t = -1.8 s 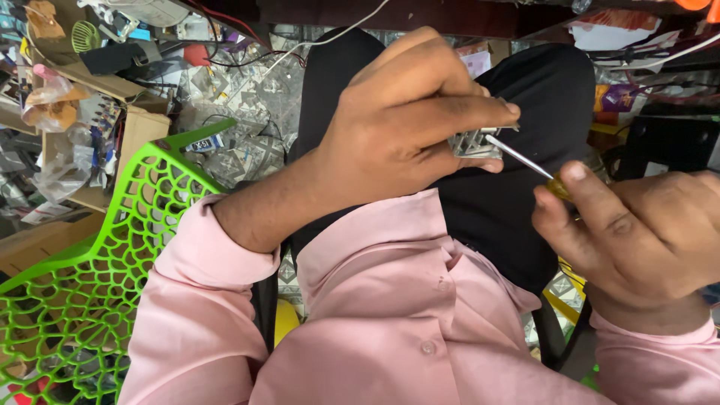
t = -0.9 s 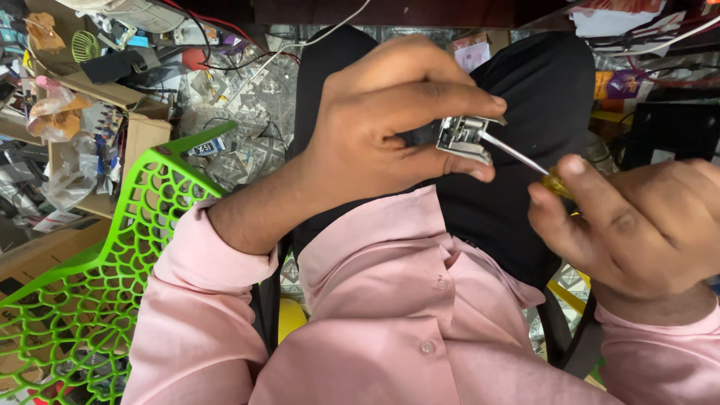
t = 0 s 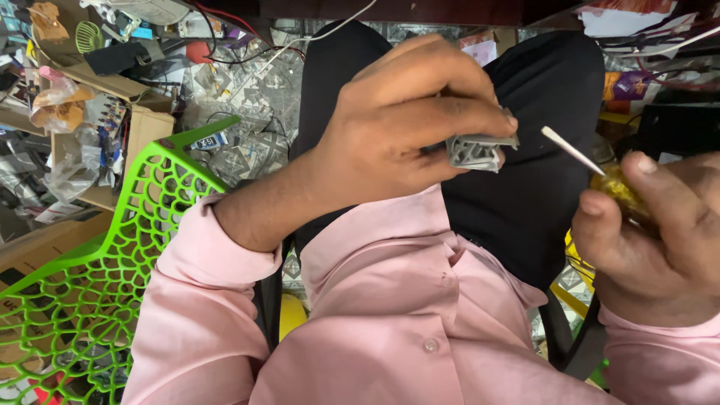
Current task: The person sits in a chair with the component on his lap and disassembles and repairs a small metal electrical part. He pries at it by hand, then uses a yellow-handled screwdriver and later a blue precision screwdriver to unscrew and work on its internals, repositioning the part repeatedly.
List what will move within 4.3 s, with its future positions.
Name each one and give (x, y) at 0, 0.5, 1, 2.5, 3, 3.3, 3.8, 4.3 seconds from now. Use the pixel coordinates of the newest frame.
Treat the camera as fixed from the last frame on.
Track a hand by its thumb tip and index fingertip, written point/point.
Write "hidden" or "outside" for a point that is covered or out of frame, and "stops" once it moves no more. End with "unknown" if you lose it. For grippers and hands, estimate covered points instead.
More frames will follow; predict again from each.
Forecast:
small metal electrical component: (477, 152) (472, 129) (477, 126) (529, 147) (532, 169) (543, 136) (532, 186) (520, 139)
yellow-handled screwdriver: (608, 180) (634, 127) (563, 126) (546, 232) (618, 194) (600, 121) (568, 134) (576, 101)
left hand: (505, 157)/(508, 122) (474, 125)/(496, 86) (473, 137)/(476, 106) (489, 156)/(503, 130) (508, 159)/(503, 148) (523, 149)/(503, 129) (479, 103)/(472, 76) (451, 118)/(430, 115)
right hand: (594, 195)/(635, 161) (639, 162)/(641, 115) (501, 157)/(554, 123) (516, 170)/(543, 195) (539, 162)/(612, 172) (542, 165)/(577, 106) (559, 197)/(543, 156) (541, 148)/(520, 111)

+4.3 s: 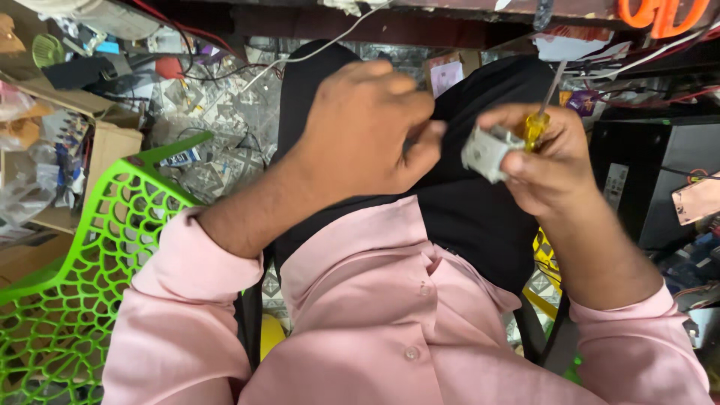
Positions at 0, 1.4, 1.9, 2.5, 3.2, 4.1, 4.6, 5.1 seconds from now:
small metal electrical component: (489, 153) (390, 105) (388, 104) (405, 110) (424, 160) (425, 187) (438, 218) (477, 221)
yellow-handled screwdriver: (538, 119) hidden outside outside hidden hidden hidden hidden
blue precision screwdriver: hidden outside (498, 21) (560, 96) (517, 206) (534, 280) (576, 297) (646, 237)
left hand: (427, 134)/(406, 131) (398, 72)/(407, 91) (375, 52)/(413, 85) (364, 83)/(414, 95) (386, 124)/(437, 141) (409, 214)/(436, 163) (434, 258)/(451, 190) (506, 270)/(473, 195)

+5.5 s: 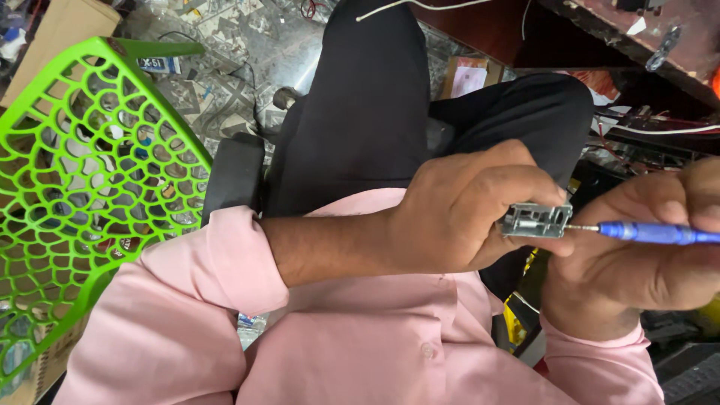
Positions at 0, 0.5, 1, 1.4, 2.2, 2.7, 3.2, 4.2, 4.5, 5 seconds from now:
small metal electrical component: (536, 220) (535, 212) (527, 199) (524, 195) (516, 183) (512, 177) (514, 172) (533, 159) (526, 173) (516, 176)
blue precision screwdriver: (658, 233) (657, 203) (657, 192) (650, 180) hidden hidden hidden hidden hidden (637, 152)
left hand: (566, 258)/(549, 183) (571, 240)/(548, 176) (561, 228)/(534, 161) (556, 225)/(530, 159) (552, 215)/(520, 147) (548, 211)/(516, 144) (551, 206)/(518, 139) (560, 192)/(530, 138) (557, 198)/(534, 139) (543, 203)/(521, 143)
right hand: outside/(719, 228) outside outside (719, 194)/(716, 168) unknown

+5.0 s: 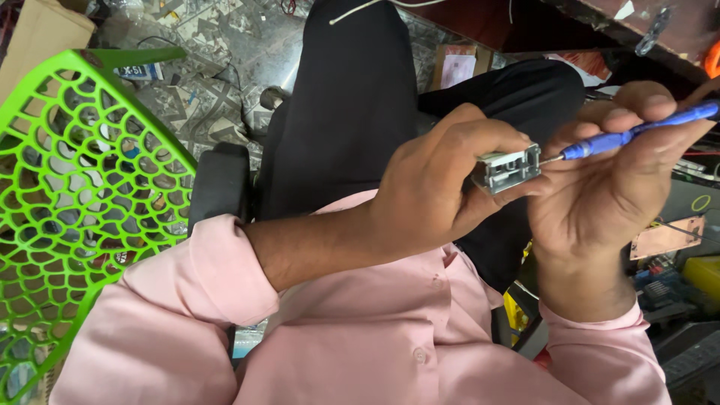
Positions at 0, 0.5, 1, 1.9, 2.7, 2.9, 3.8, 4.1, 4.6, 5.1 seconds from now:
small metal electrical component: (509, 169) (490, 164) (485, 160) (481, 152) (476, 152) (456, 169) (413, 164) (405, 164) stops
blue precision screwdriver: (630, 135) (609, 126) (597, 122) (589, 109) (523, 103) (499, 120) (443, 156) (417, 153) (431, 155) (435, 154)
left hand: (538, 194)/(512, 136) (522, 187)/(495, 132) (520, 182)/(490, 129) (509, 172)/(481, 122) (503, 172)/(484, 124) (478, 176)/(480, 136) (444, 174)/(444, 137) (413, 167)/(432, 138) (429, 178)/(432, 139) (431, 182)/(429, 139)
right hand: (678, 128)/(658, 122) (638, 133)/(678, 67) (617, 133)/(640, 82) (600, 125)/(607, 67) (527, 106)/(505, 99) (489, 126)/(462, 120) (442, 152)/(419, 150) (415, 149)/(405, 153) (431, 149)/(401, 140) (431, 149)/(402, 135)

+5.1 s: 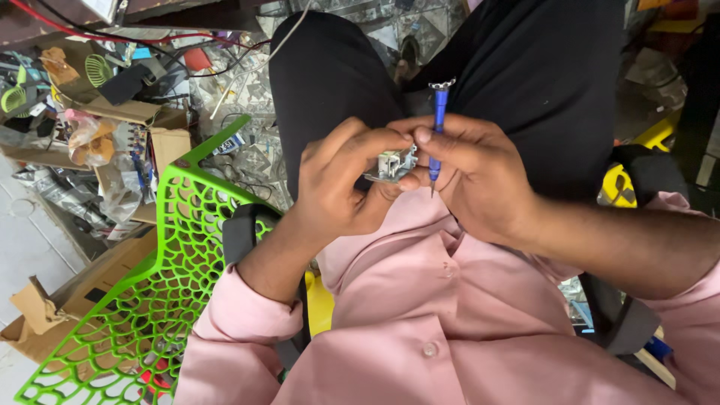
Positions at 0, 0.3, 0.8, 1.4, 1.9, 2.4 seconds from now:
blue precision screwdriver: (436, 135) (445, 127) (480, 115) (474, 110) (463, 113) (460, 114)
left hand: (418, 178)/(401, 136) (424, 188)/(405, 147) (422, 171)/(401, 139) (419, 164)/(401, 132) (417, 156)/(397, 129) (411, 155)/(396, 125)
right hand: (428, 134)/(395, 131) (437, 138)/(414, 128) (439, 158)/(469, 143) (444, 150)/(465, 130) (434, 145)/(454, 128) (432, 145)/(449, 128)

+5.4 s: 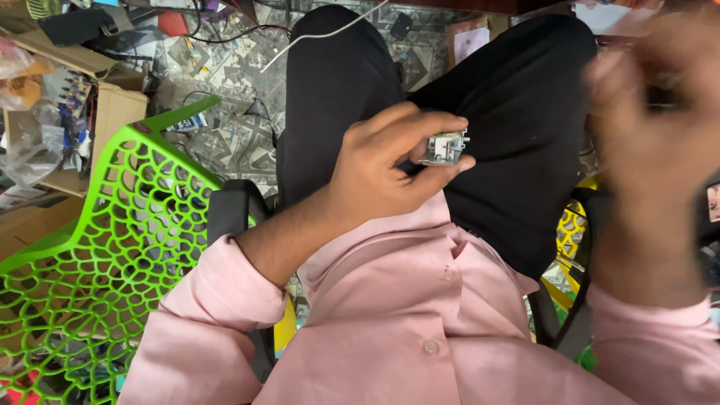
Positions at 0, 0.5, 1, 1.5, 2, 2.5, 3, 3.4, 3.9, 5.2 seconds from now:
small metal electrical component: (444, 147) (450, 152) (454, 147) (452, 144) (455, 146) (455, 145) (463, 142) (501, 107) (493, 105) (462, 150)
left hand: (465, 163)/(460, 123) (465, 168)/(464, 127) (457, 159)/(464, 129) (465, 154)/(463, 130) (465, 153)/(460, 130) (467, 150)/(455, 136) (465, 149)/(458, 130) (424, 132)/(432, 71) (431, 131)/(436, 94) (453, 164)/(456, 131)

